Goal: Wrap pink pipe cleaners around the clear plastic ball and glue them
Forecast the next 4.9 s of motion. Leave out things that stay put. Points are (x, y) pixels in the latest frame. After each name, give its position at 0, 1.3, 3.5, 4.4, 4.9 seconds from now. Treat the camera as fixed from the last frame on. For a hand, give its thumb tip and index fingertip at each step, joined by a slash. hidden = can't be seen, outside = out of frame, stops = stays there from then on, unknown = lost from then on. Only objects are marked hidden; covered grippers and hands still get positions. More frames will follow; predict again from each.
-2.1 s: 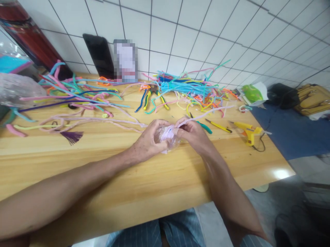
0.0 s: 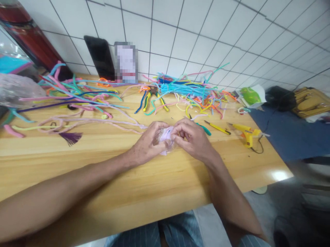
long pale pink pipe cleaner: hidden hidden (180, 128) (195, 122) (196, 125)

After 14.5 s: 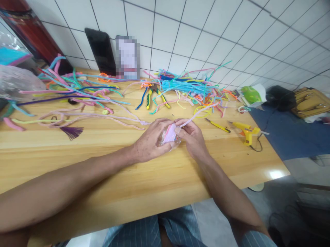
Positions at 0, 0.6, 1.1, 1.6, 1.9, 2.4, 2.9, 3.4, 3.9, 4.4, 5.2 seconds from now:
clear plastic ball partly wrapped in pink: (170, 134) (171, 138) (172, 142) (174, 147) (172, 142) (172, 143) (171, 137) (168, 135) (170, 136) (167, 133) (170, 135)
long pale pink pipe cleaner: (194, 117) (192, 115) (188, 126) (198, 124) (194, 117) (191, 127) (202, 114) (200, 105) (197, 113) (182, 98) (189, 111)
left hand: (173, 143)/(176, 125) (170, 146)/(177, 127) (171, 150)/(178, 131) (173, 157)/(181, 139) (170, 149)/(177, 131) (170, 152)/(177, 129) (171, 145)/(174, 125) (168, 141)/(170, 122) (169, 144)/(174, 125) (167, 138)/(168, 119) (171, 142)/(174, 124)
right hand: (173, 129)/(176, 126) (184, 119)/(183, 121) (191, 111)/(193, 117) (210, 95)/(210, 105) (202, 89)/(201, 97) (195, 116)/(196, 117) (224, 74)/(220, 84) (213, 114)/(214, 120) (181, 124)/(178, 126) (235, 108)/(226, 132) (234, 117)/(216, 141)

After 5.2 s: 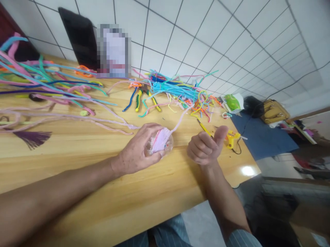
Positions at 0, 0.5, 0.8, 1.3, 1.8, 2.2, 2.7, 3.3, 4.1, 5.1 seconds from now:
long pale pink pipe cleaner: (181, 117) (179, 114) (180, 117) (190, 115) (194, 116) (193, 114) (193, 118) (192, 114) (184, 116) (184, 116)
right hand: (224, 125)/(206, 148) (172, 134)/(172, 138) (169, 135)/(169, 132) (166, 136)/(171, 138) (166, 137)/(170, 136) (164, 134)/(169, 135) (166, 137)/(170, 137) (170, 141)/(169, 143) (177, 132)/(177, 135) (183, 134)/(181, 132)

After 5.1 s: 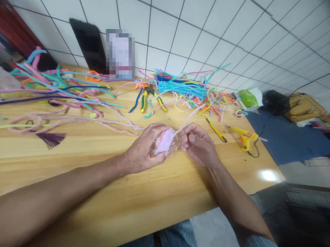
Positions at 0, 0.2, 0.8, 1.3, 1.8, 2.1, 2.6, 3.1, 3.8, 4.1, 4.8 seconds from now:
long pale pink pipe cleaner: (190, 117) (192, 117) (192, 118) (194, 119) (192, 118) (183, 121) (171, 114) (169, 116) stops
left hand: (166, 152)/(172, 130) (166, 151)/(171, 130) (166, 151)/(171, 130) (166, 150)/(171, 131) (167, 151)/(172, 131) (167, 150)/(171, 129) (167, 145)/(171, 134) (167, 144)/(171, 145) (167, 145)/(167, 147) (167, 144)/(170, 146) (167, 145)/(170, 147)
right hand: (188, 136)/(186, 134) (189, 136)/(188, 139) (195, 137)/(194, 142) (199, 135)/(200, 145) (174, 153)/(173, 147) (170, 154)/(166, 142) (172, 141)/(167, 143) (171, 143)/(170, 148) (168, 145)/(169, 149) stops

